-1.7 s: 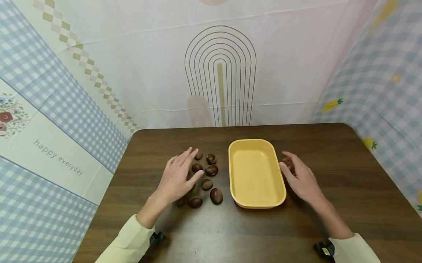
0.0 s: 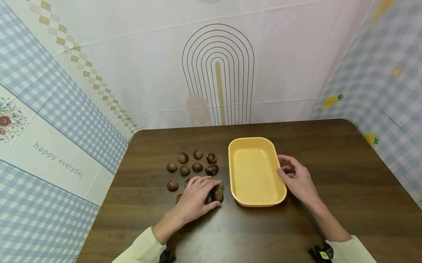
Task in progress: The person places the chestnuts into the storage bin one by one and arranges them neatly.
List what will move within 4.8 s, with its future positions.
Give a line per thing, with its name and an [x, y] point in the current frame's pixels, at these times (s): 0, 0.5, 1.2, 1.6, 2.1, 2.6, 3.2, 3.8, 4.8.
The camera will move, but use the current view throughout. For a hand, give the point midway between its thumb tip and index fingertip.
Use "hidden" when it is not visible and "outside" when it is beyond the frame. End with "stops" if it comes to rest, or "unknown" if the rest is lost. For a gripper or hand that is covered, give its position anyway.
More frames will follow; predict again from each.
large brown chestnut: [218, 194] [217, 193] [218, 191] [217, 183] [221, 173] [238, 173] [258, 181] [271, 190] [272, 192]
left hand: [222, 192] [222, 193] [222, 191] [221, 183] [226, 174] [243, 172] [262, 182] [275, 190] [277, 193]

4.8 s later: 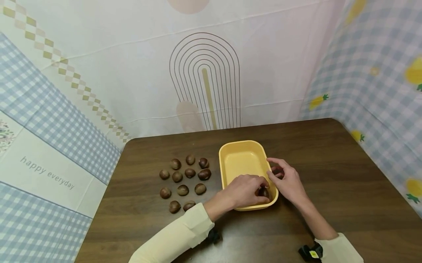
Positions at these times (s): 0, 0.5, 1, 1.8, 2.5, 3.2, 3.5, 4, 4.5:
left hand: [269, 193] [261, 179] [238, 160] [211, 161] [208, 170] stops

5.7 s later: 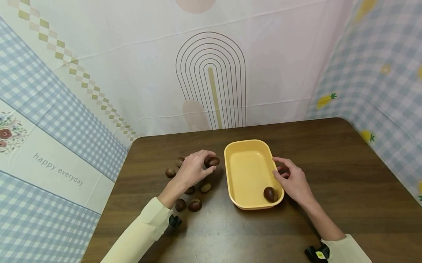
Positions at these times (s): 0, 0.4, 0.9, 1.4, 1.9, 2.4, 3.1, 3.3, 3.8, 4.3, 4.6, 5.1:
dark oval chestnut: [212, 161] [220, 160] [231, 161] [242, 166] [253, 172] [262, 176] [266, 180] stops
left hand: [217, 161] [224, 160] [234, 161] [246, 166] [256, 171] [265, 176] [268, 179] [269, 179] [270, 179] [266, 176] [259, 169] [241, 157]

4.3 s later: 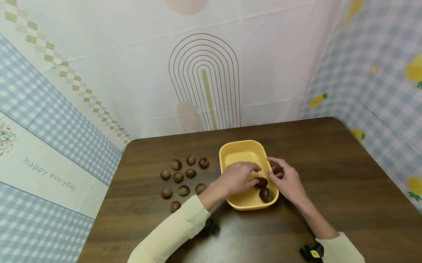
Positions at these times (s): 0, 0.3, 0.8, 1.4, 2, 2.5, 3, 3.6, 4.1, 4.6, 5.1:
small dark chestnut: [204, 163] [204, 163] [204, 163] [204, 163] [204, 163] [203, 161] [203, 161] [202, 160] [204, 155] [210, 153] [222, 154]
left hand: [261, 176] [254, 169] [236, 158] [216, 155] [209, 157] [208, 159] [208, 160] [207, 158] [209, 154] [215, 151] [226, 152]

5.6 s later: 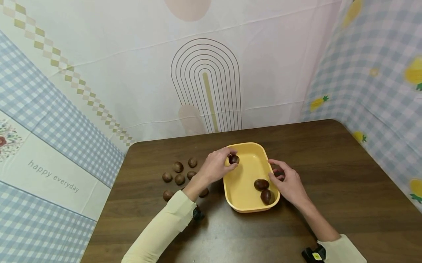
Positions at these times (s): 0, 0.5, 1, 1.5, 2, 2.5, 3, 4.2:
small dark chestnut: [234, 160] [243, 164] [252, 169] [257, 171] [260, 173] stops
left hand: [239, 158] [248, 163] [256, 167] [262, 169] [264, 170] [265, 171] [256, 161] [204, 151]

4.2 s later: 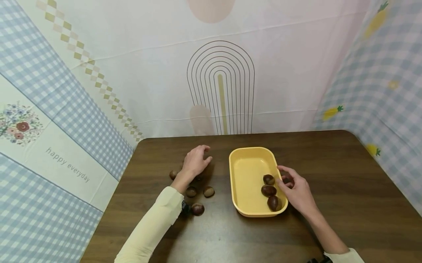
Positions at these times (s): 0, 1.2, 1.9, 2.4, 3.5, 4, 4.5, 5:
small round brown chestnut: hidden [201, 160] [212, 153] [230, 150] [259, 162] [266, 166] stops
left hand: [212, 152] [205, 159] [216, 151] [235, 149] [263, 160] [269, 164] stops

